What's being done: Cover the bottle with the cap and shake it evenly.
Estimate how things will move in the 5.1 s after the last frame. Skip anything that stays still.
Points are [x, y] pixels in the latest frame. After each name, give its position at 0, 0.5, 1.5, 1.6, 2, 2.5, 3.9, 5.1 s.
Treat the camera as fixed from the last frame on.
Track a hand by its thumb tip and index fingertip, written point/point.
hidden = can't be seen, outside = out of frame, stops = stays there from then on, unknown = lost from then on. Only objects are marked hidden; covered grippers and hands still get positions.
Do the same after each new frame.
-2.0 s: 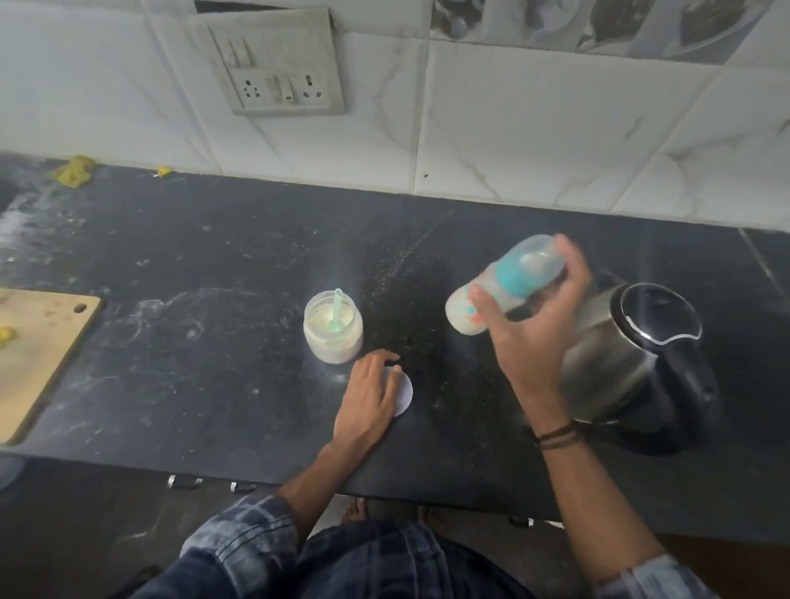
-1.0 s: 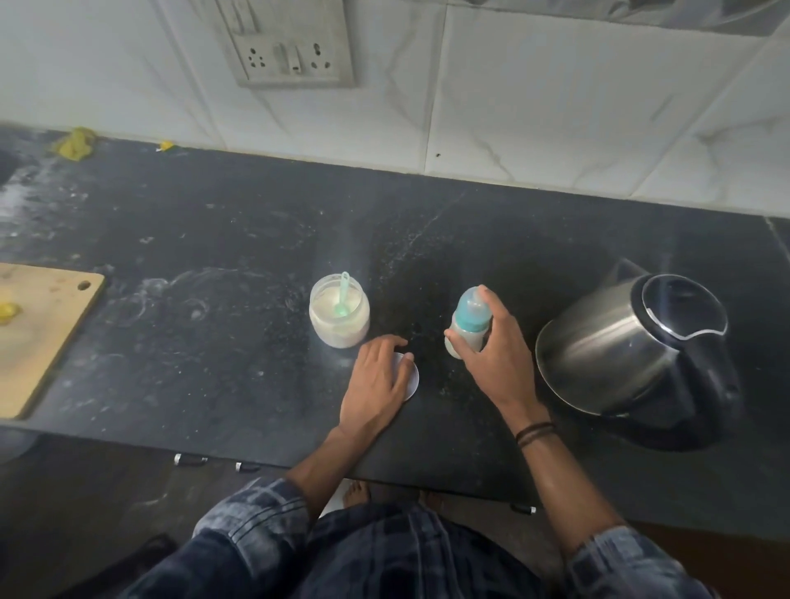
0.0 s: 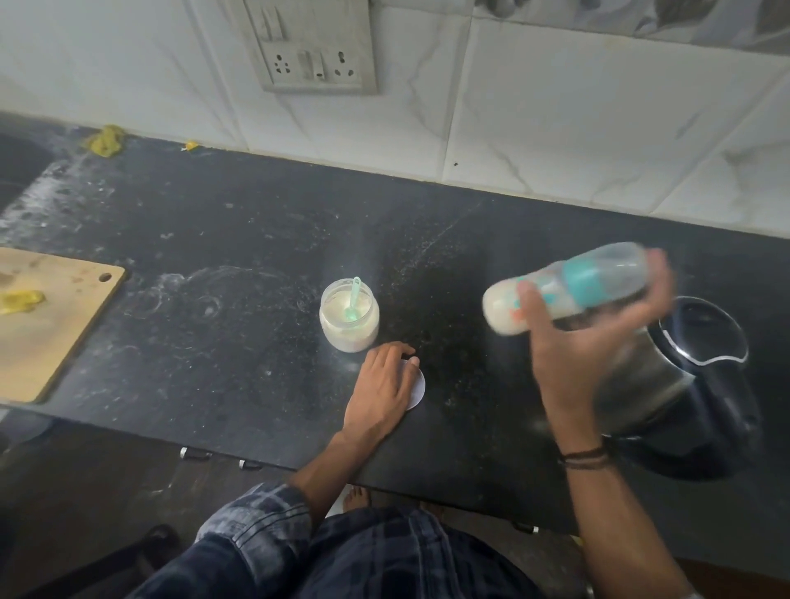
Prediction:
baby bottle with teal collar and clear cap: [563, 289] [522, 288] [585, 277] [516, 294] [545, 297] [515, 300] [540, 316] [508, 330]
right hand: [519, 294]/[627, 263] [495, 285]/[587, 236] [533, 277]/[652, 260] [499, 289]/[588, 246] [514, 297]/[607, 264] [498, 296]/[581, 254] [514, 312]/[599, 288] [485, 322]/[559, 284]

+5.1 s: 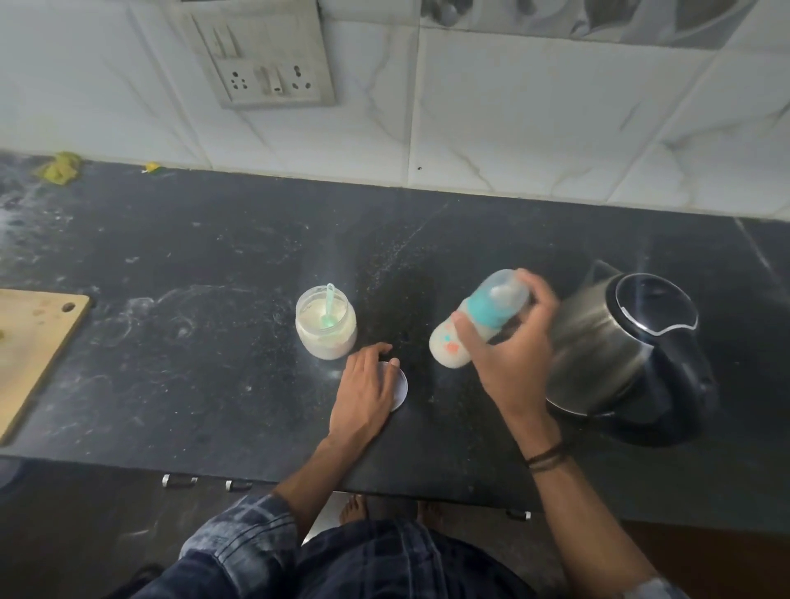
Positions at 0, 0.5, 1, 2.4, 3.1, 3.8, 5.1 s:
baby bottle with teal collar and clear cap: [479, 319] [486, 303] [476, 310] [582, 239] [554, 265] [553, 255] [564, 250]
right hand: [457, 313]/[522, 270] [463, 298]/[533, 261] [447, 314]/[514, 272] [530, 230]/[657, 209] [499, 260]/[614, 232] [504, 242]/[625, 201] [511, 235]/[636, 199]

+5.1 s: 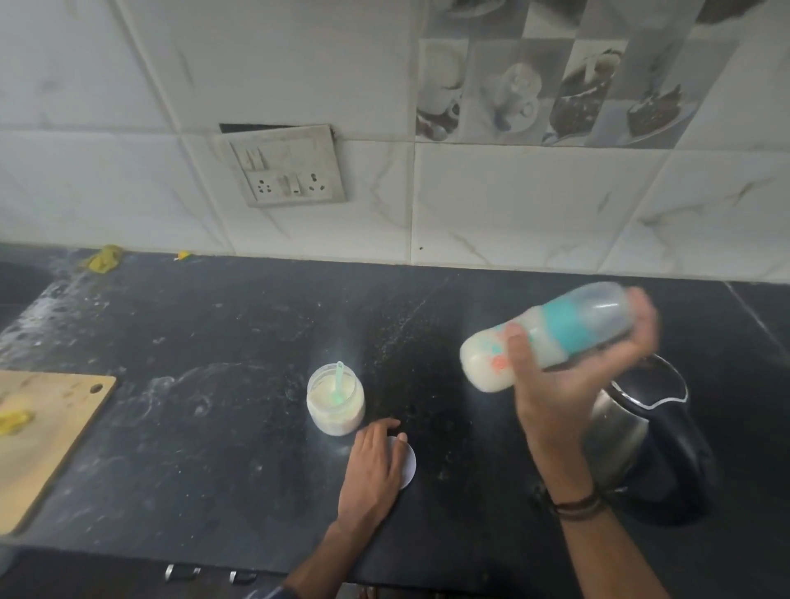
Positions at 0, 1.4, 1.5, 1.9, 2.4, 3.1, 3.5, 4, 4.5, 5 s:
baby bottle with teal collar and clear cap: [546, 336] [496, 362] [538, 358] [568, 347] [498, 356] [528, 356] [541, 356] [556, 353] [564, 351] [595, 338]
right hand: [498, 323]/[603, 292] [466, 351]/[547, 298] [498, 351]/[603, 309] [520, 335]/[628, 303] [464, 348]/[544, 293] [498, 337]/[603, 294] [506, 345]/[609, 305] [511, 324]/[628, 299] [525, 336]/[634, 293] [558, 309]/[685, 294]

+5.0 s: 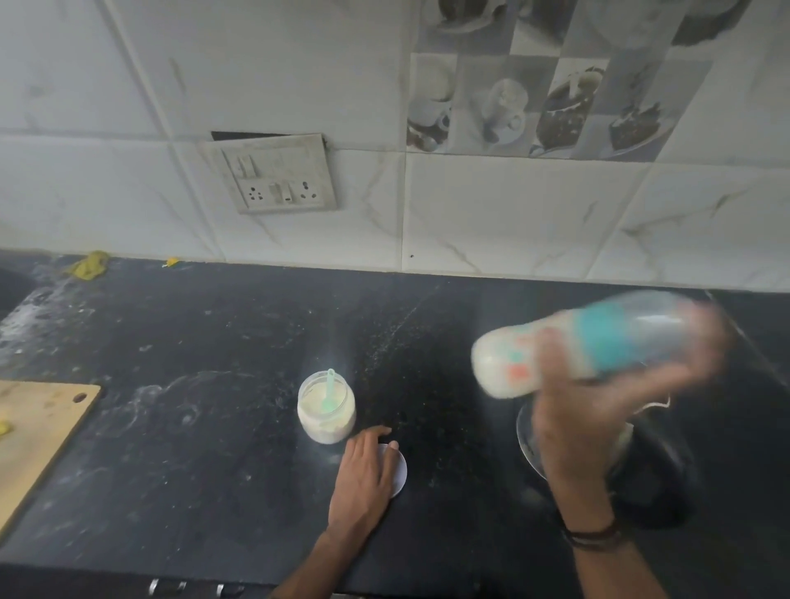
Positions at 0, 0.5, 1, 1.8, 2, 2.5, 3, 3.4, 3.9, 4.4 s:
baby bottle with teal collar and clear cap: [580, 345] [543, 348] [510, 362] [482, 386] [546, 382] [491, 391] [594, 367] [501, 367] [546, 365] [464, 400]
right hand: [544, 317]/[664, 302] [507, 331]/[613, 297] [471, 345]/[566, 303] [451, 376]/[526, 323] [498, 362]/[614, 340] [465, 376]/[543, 329] [543, 342]/[667, 338] [479, 350]/[566, 306] [510, 353]/[597, 328] [441, 389]/[504, 343]

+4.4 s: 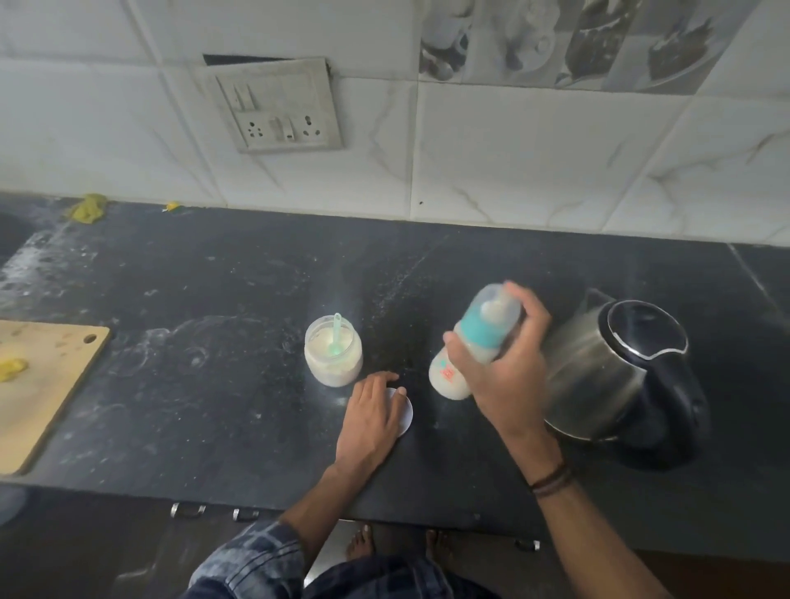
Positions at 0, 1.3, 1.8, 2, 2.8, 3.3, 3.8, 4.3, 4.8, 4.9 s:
baby bottle with teal collar and clear cap: [475, 341] [523, 335] [493, 334] [585, 312] [502, 333] [599, 313] [551, 309] [474, 325] [557, 306] [484, 324]
right hand: [451, 330]/[520, 283] [488, 326]/[584, 291] [468, 322]/[554, 270] [547, 290]/[642, 269] [483, 313]/[553, 263] [565, 284]/[672, 275] [532, 283]/[617, 257] [463, 299]/[528, 250] [527, 287]/[614, 267] [468, 303]/[541, 261]

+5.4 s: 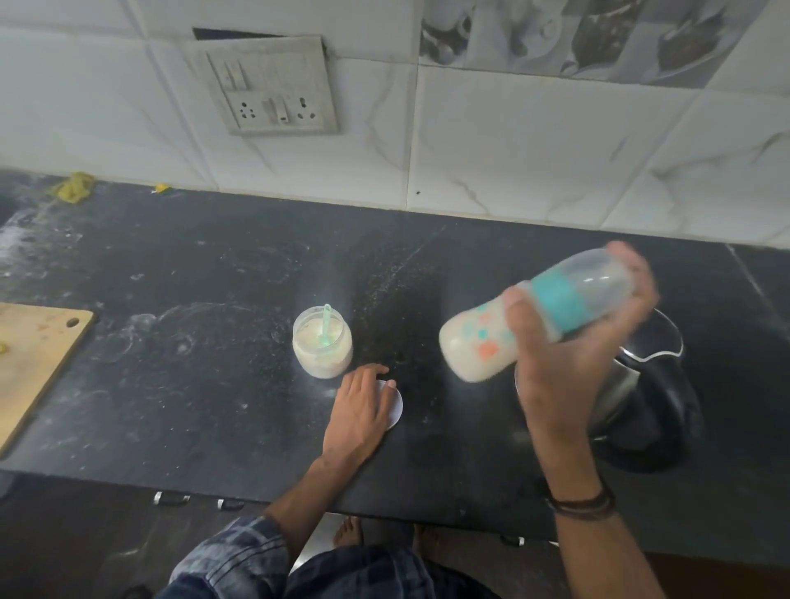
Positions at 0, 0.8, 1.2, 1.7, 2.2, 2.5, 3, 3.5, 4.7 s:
baby bottle with teal collar and clear cap: [536, 314] [485, 326] [498, 329] [566, 311] [528, 318] [506, 325] [529, 319] [523, 322] [490, 313]
right hand: [503, 294]/[596, 259] [474, 300]/[555, 257] [480, 308]/[554, 263] [539, 275]/[648, 260] [499, 300]/[583, 264] [482, 305]/[560, 266] [505, 287]/[592, 268] [499, 300]/[589, 271] [468, 297]/[537, 247]

